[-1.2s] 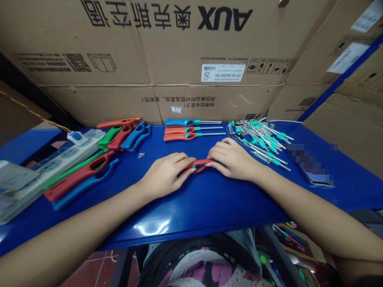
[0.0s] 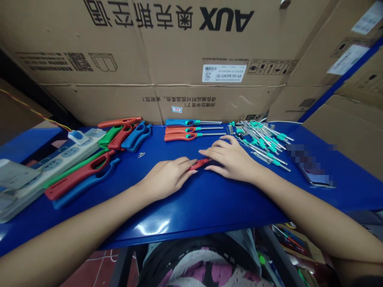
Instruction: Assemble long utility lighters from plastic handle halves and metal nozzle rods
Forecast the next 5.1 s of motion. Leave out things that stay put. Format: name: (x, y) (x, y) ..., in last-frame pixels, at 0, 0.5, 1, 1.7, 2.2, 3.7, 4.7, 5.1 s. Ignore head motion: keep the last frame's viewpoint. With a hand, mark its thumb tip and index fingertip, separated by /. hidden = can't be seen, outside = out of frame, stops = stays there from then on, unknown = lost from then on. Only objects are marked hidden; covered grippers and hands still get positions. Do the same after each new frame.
red lighter handle: (191, 167) (186, 161) (192, 167) (193, 170) (190, 168) (201, 167) (196, 173) (203, 168)
metal nozzle rod with green collar: hidden (214, 149) (217, 161) (223, 162) (219, 160) (236, 160) (237, 160) (240, 160)
small clear-handled screwdriver: (230, 129) (230, 129) (230, 129) (230, 129) (230, 129) (232, 131) (165, 151) (198, 136)
left hand: (195, 172)/(198, 163) (190, 165)/(192, 159) (194, 174)/(197, 163) (196, 177)/(200, 165) (195, 174)/(198, 160) (191, 173)/(195, 163) (190, 180)/(197, 175) (194, 174)/(199, 162)
right hand: (207, 166)/(201, 154) (223, 147)/(222, 147) (208, 165)/(205, 160) (211, 165)/(209, 165) (208, 164)/(210, 164) (234, 133)/(229, 134) (173, 147)/(172, 151) (208, 129)/(211, 135)

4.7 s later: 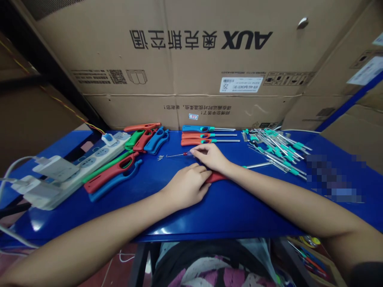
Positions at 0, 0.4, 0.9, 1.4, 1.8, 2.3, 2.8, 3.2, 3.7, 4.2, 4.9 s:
red lighter handle: (214, 176) (220, 173) stops
metal nozzle rod with green collar: (255, 166) (258, 167) (261, 168) (265, 169) hidden hidden hidden hidden (269, 169) stops
small clear-handled screwdriver: (186, 154) (220, 142) (230, 143) (230, 145) (232, 145) (232, 146) (232, 150) (238, 159) (233, 157) (228, 158) (233, 151)
left hand: (208, 184)/(213, 178) (212, 177)/(215, 167) (212, 166)/(207, 158) (211, 163)/(207, 163) (211, 165)/(208, 165) (211, 166)/(209, 166) (212, 170)/(212, 171) (219, 182)/(218, 183) (217, 182)/(216, 183) (217, 183)/(216, 185) (213, 181)/(215, 168)
right hand: (191, 151)/(190, 154) (226, 135)/(228, 141) (235, 131)/(232, 138) (234, 133)/(230, 140) (237, 133)/(232, 139) (237, 133)/(234, 141) (235, 137)/(233, 145) (228, 156)/(225, 148) (227, 163)/(217, 145) (224, 165)/(213, 147) (225, 155)/(228, 132)

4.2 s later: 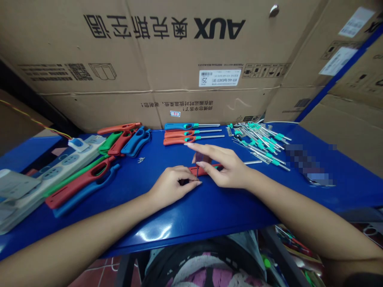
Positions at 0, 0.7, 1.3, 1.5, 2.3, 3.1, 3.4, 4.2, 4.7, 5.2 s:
small clear-handled screwdriver: (199, 158) (205, 149) (198, 154) (198, 155) (196, 159) (195, 159) (198, 161) (203, 159) stops
left hand: (200, 182)/(200, 184) (196, 180)/(198, 166) (199, 183)/(201, 174) (199, 184)/(201, 174) (198, 184)/(196, 177) stops
right hand: (202, 164)/(186, 146) (203, 153)/(203, 129) (197, 160)/(194, 141) (196, 162)/(192, 142) (195, 165)/(188, 146) (197, 166)/(185, 145) (195, 168)/(186, 151) (196, 163)/(191, 150) (197, 164)/(191, 151) (199, 163)/(187, 148)

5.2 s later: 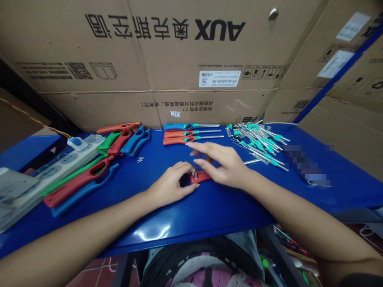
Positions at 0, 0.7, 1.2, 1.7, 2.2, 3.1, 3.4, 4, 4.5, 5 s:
right hand: (198, 162)/(187, 148) (194, 165)/(189, 156) (195, 163)/(192, 155) (197, 165)/(186, 155) (199, 159)/(182, 146) (199, 161)/(181, 155) (196, 164)/(185, 154) (199, 165)/(182, 154) (198, 161)/(183, 151) (192, 164)/(186, 159)

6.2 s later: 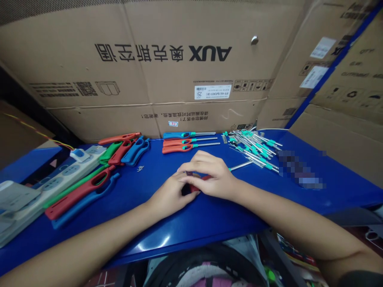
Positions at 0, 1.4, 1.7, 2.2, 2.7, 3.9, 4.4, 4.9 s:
red lighter handle: (202, 181) (178, 139) stops
metal nozzle rod with green collar: (238, 167) (206, 137) stops
small clear-handled screwdriver: (196, 174) (229, 138) (224, 138) stops
left hand: (198, 189)/(200, 182) (175, 140)/(176, 137) (177, 142)/(177, 139) (177, 141)/(177, 139) (177, 140)/(178, 130) (173, 141)/(172, 139) (137, 130)/(133, 129) (132, 137)/(128, 137)
right hand: (184, 179)/(178, 175) (231, 143)/(224, 142) (226, 148)/(220, 147) (225, 150)/(219, 147) (225, 150)/(220, 144) (226, 151)/(219, 146) (224, 149)/(220, 140) (221, 150)/(214, 144)

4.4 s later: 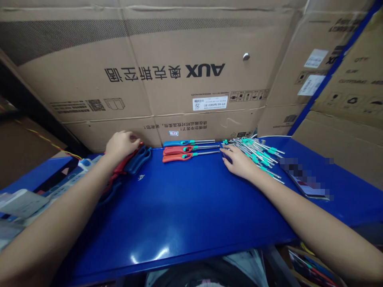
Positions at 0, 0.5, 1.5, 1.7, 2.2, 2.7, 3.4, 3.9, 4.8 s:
orange lighter handle half: (129, 146) (129, 146) (193, 177) (197, 180) (193, 176) (191, 174) (196, 174) (193, 171) (184, 169)
orange lighter handle half: (129, 147) (129, 148) (193, 181) (197, 183) (193, 180) (198, 188) (200, 188) (195, 183) (186, 179)
metal nozzle rod with wire: hidden hidden hidden hidden hidden hidden hidden (252, 161) (214, 163)
left hand: (140, 140)/(137, 140) (135, 147)/(131, 147) (195, 182)/(195, 182) (202, 188)/(202, 184) (184, 183)/(185, 171) (185, 181)/(183, 170) (191, 195)/(191, 186) (187, 188)/(188, 183) (183, 185)/(183, 172)
right hand: (224, 158)/(219, 149) (219, 159)/(213, 153) (210, 180)/(203, 170) (209, 182)/(206, 180) (210, 176)/(211, 175) (211, 181)/(217, 184) (239, 154)/(239, 155) (249, 163)/(251, 162) (216, 166)/(216, 165)

